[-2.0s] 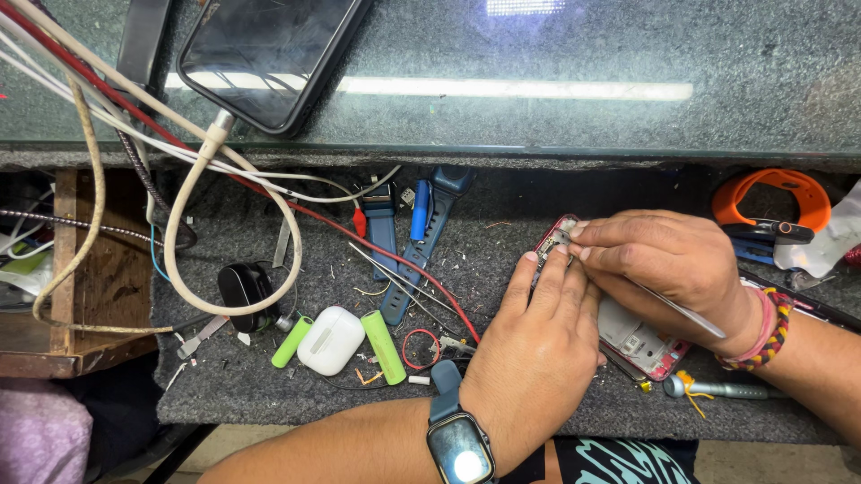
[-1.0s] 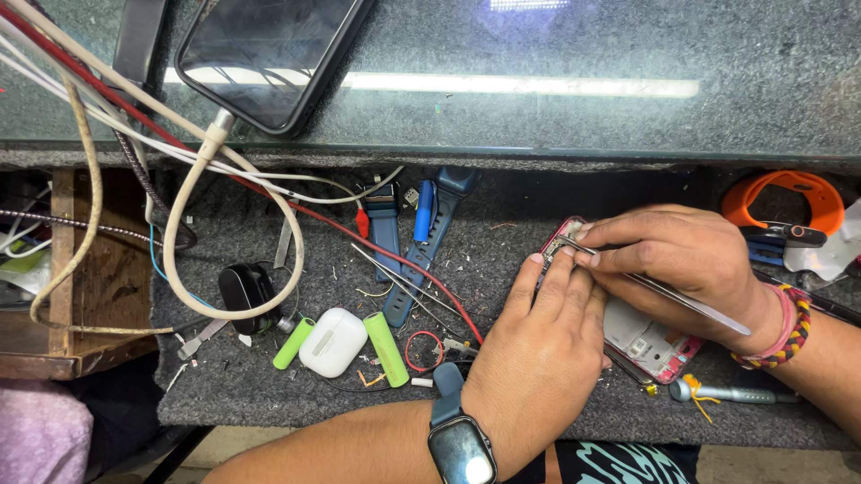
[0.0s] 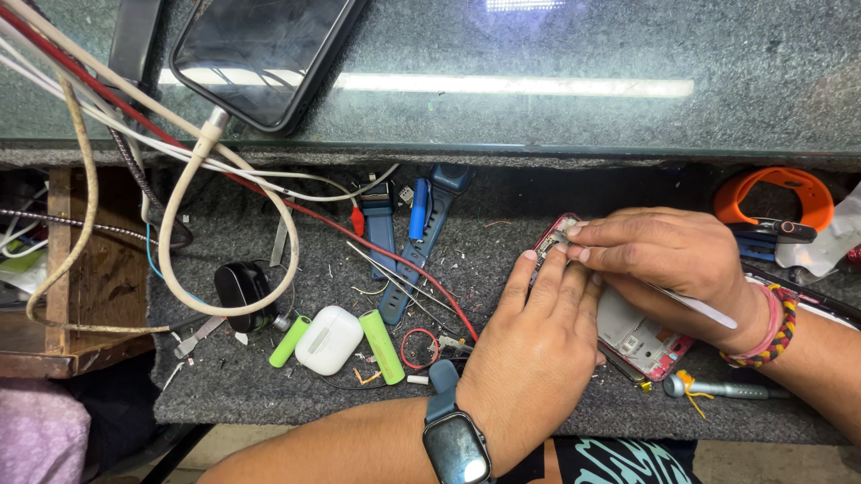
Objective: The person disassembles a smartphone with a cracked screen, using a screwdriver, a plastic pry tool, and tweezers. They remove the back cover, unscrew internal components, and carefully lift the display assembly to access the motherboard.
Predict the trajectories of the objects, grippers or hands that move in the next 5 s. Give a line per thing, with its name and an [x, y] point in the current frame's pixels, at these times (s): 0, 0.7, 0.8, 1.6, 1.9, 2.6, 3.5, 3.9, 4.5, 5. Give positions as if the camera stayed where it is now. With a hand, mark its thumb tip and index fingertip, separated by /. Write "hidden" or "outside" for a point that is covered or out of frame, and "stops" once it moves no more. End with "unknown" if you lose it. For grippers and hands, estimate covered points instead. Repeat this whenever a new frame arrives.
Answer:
red smartphone frame: [612, 298] [616, 299] [616, 299] [614, 299] [618, 298] [619, 300] [621, 301] [645, 304] [609, 306] [605, 296]
metal tweezers: [651, 285] [669, 258] [664, 263] [659, 261] [679, 256] [594, 261] [756, 354] outside [821, 364] [860, 316]
orange fitness band: [772, 202] [772, 202] [772, 202] [772, 202] [772, 202] [772, 202] [772, 202] [772, 202] [772, 202] [797, 202]
white and yellow toothbrush: hidden hidden hidden hidden hidden hidden hidden [766, 283] [766, 283] [750, 260]
left hand: [601, 360]/[588, 272] [602, 361]/[593, 272] [603, 360]/[592, 272] [601, 359]/[592, 270] [601, 357]/[591, 272] [595, 351]/[585, 286] [590, 336]/[608, 273] [594, 340]/[640, 245] [594, 359]/[606, 257] [585, 346]/[590, 243]
right hand: [589, 266]/[582, 251] [593, 261]/[594, 245] [594, 265]/[597, 246] [589, 264]/[589, 248] [591, 255]/[598, 241] [598, 258]/[550, 231] [674, 318]/[693, 291] outside [737, 344]/[758, 343] [779, 290]/[798, 287]

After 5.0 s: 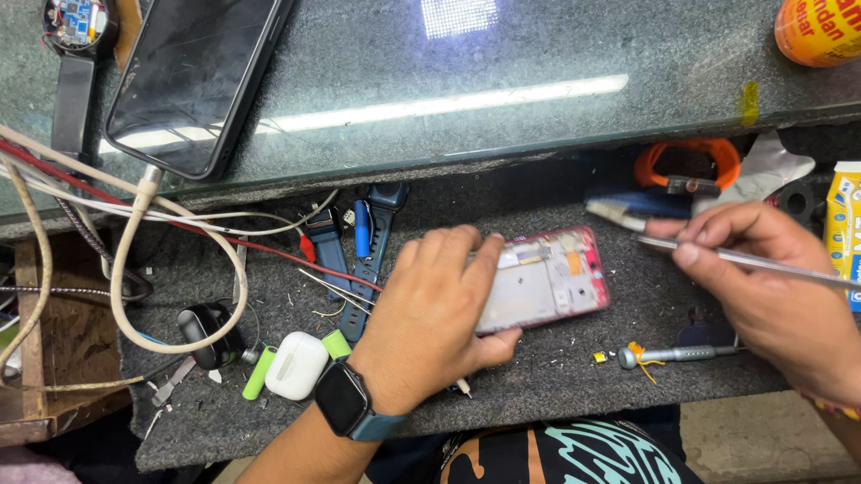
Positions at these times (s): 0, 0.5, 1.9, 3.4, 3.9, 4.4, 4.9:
red smartphone frame: [518, 285] [508, 261] [507, 262] [504, 265] [511, 274] [529, 267] [522, 254]
metal tweezers: [753, 263] [693, 334] [661, 320] [686, 315] [717, 297] [721, 303] [635, 270]
orange fitness band: [687, 167] [745, 138] stops
white and yellow toothbrush: [646, 229] [631, 199] stops
blue utility knife: [650, 204] [663, 164] stops
left hand: [510, 335]/[495, 238] [547, 314]/[539, 223] [538, 301]/[555, 263] [542, 316]/[556, 266] [504, 329]/[515, 236] [506, 313]/[507, 267] [503, 302]/[498, 255]
right hand: [683, 252]/[697, 246] [622, 305]/[650, 306] [604, 289]/[632, 293] [614, 288]/[640, 299] [629, 280]/[654, 280] [654, 262]/[649, 240] [589, 263]/[587, 217]

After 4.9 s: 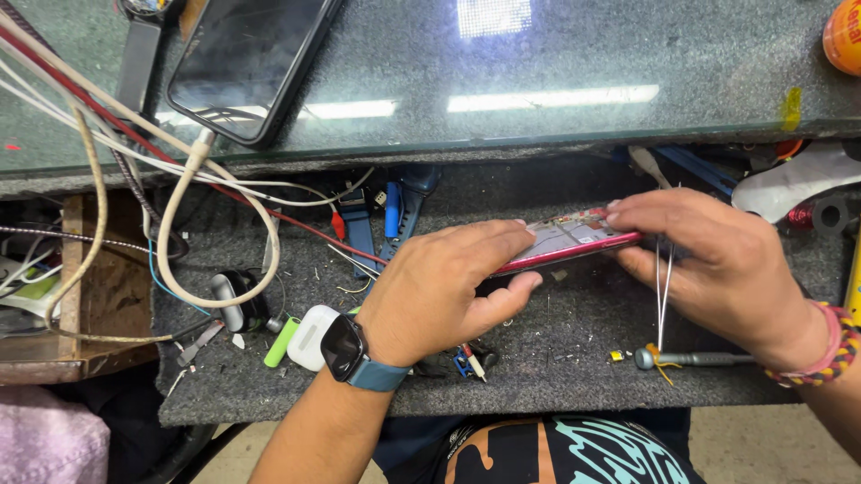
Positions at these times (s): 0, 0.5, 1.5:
red smartphone frame: [552, 243] [568, 230] [568, 222]
metal tweezers: [665, 269] [694, 267] [695, 269]
left hand: [529, 287]/[529, 241] [522, 257]/[523, 202] [520, 251]/[520, 201]
right hand: [617, 259]/[620, 213] [636, 246]/[651, 202] [638, 238]/[672, 221]

